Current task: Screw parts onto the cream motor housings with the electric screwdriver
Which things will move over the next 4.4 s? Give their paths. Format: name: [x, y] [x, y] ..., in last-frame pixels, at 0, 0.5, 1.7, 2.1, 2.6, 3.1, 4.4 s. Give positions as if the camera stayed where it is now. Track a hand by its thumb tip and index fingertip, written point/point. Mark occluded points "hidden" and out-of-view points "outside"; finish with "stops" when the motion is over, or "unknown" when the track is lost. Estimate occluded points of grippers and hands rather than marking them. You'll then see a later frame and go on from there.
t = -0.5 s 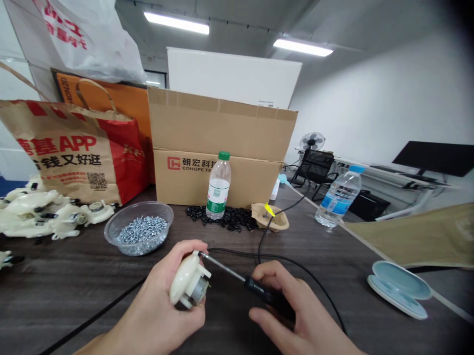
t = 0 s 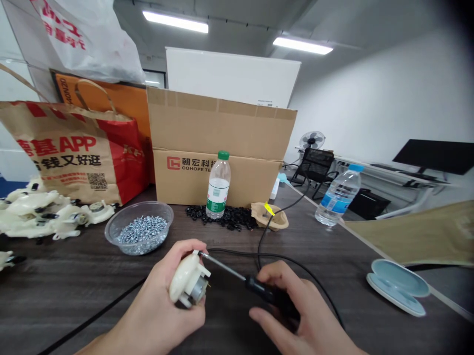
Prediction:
black-handled screwdriver: [255, 285] [255, 281] [256, 287] [254, 287] [255, 288] [253, 287] [247, 296]
cream motor housing: [189, 281] [188, 279] [188, 284] [189, 285] [190, 287] [187, 282] [197, 290]
left hand: [201, 295]/[205, 250] [201, 293]/[203, 249] [200, 300]/[206, 254] [201, 300]/[206, 255] [203, 300]/[205, 256] [200, 296]/[203, 252] [217, 309]/[207, 270]
right hand: [261, 294]/[256, 284] [261, 288]/[254, 280] [260, 297]/[253, 291] [255, 294]/[257, 297] [260, 297]/[257, 293] [259, 295]/[254, 288] [251, 304]/[254, 298]

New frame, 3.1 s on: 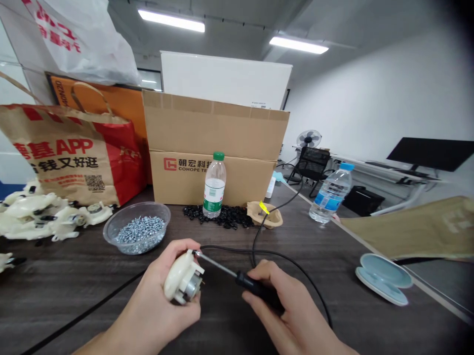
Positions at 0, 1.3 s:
black-handled screwdriver: [246, 282] [242, 291]
cream motor housing: [184, 278] [193, 285]
left hand: [196, 291]/[199, 250] [210, 301]/[203, 267]
right hand: [252, 289]/[247, 283] [245, 298]/[247, 293]

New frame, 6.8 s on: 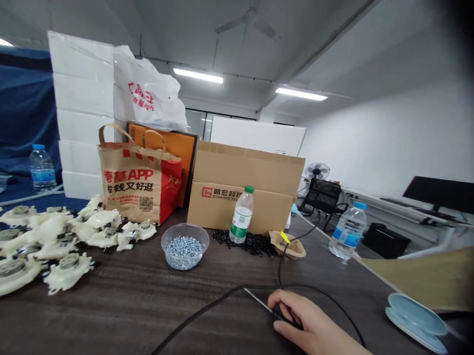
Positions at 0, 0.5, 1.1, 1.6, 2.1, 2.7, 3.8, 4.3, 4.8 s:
black-handled screwdriver: [276, 313] [276, 317] [285, 319] [284, 321] [289, 321] [279, 315] stops
cream motor housing: hidden hidden outside [243, 314] [256, 340] [246, 335] [233, 301] [241, 322] [251, 330]
small black plastic clip: hidden hidden hidden hidden hidden hidden [239, 255] [252, 279] [277, 323]
right hand: [279, 320]/[271, 312] [281, 332]/[273, 318] [284, 335]/[279, 323] [281, 322]/[277, 315] [282, 354]/[276, 327] [274, 308]/[259, 298] [234, 256]/[238, 257] [285, 312]/[273, 308] [280, 324]/[270, 319]

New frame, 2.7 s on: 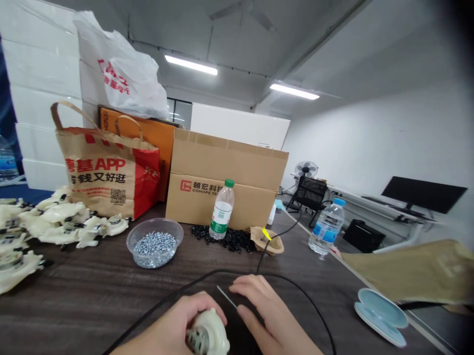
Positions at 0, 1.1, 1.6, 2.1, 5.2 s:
cream motor housing: [207, 336] [197, 299] [202, 323] [212, 331] [208, 332]
small black plastic clip: hidden [214, 250] [223, 275] [239, 323] hidden
left hand: outside/[221, 324] [205, 317]/[206, 295] [221, 351]/[212, 332] outside/[218, 331] outside/[230, 339]
right hand: [240, 305]/[227, 295] [209, 252]/[214, 252] [254, 308]/[242, 304] [239, 325]/[234, 318] [145, 244]/[154, 239]

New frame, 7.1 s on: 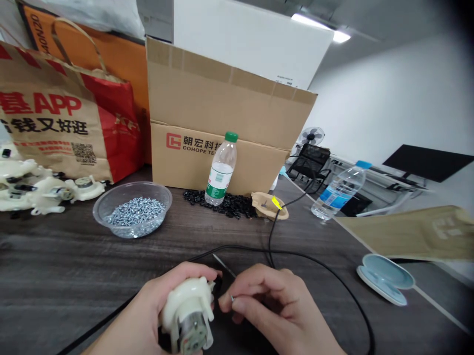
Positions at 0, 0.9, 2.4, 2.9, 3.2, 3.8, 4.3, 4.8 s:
cream motor housing: [189, 315] [193, 319] [192, 325] [191, 329] [192, 333] [193, 338] [191, 332] [191, 329]
small black plastic clip: [217, 287] [220, 290] [219, 292] [222, 298] [223, 301] [225, 305] [224, 295] [225, 298]
small silver screw: [233, 299] [220, 303] [219, 306] [220, 313] [221, 318] [222, 320] [222, 312] [225, 311]
left hand: outside/[214, 281] outside/[219, 288] outside/[216, 303] outside/[223, 315] outside/[228, 310] outside/[226, 320] outside/[220, 321] outside/[224, 305]
right hand: [227, 298]/[225, 304] [220, 301]/[218, 313] [214, 305]/[209, 287] [216, 317]/[205, 294] [218, 317]/[205, 307] [220, 320]/[218, 329] [225, 309]/[216, 289] [227, 310]/[232, 300]

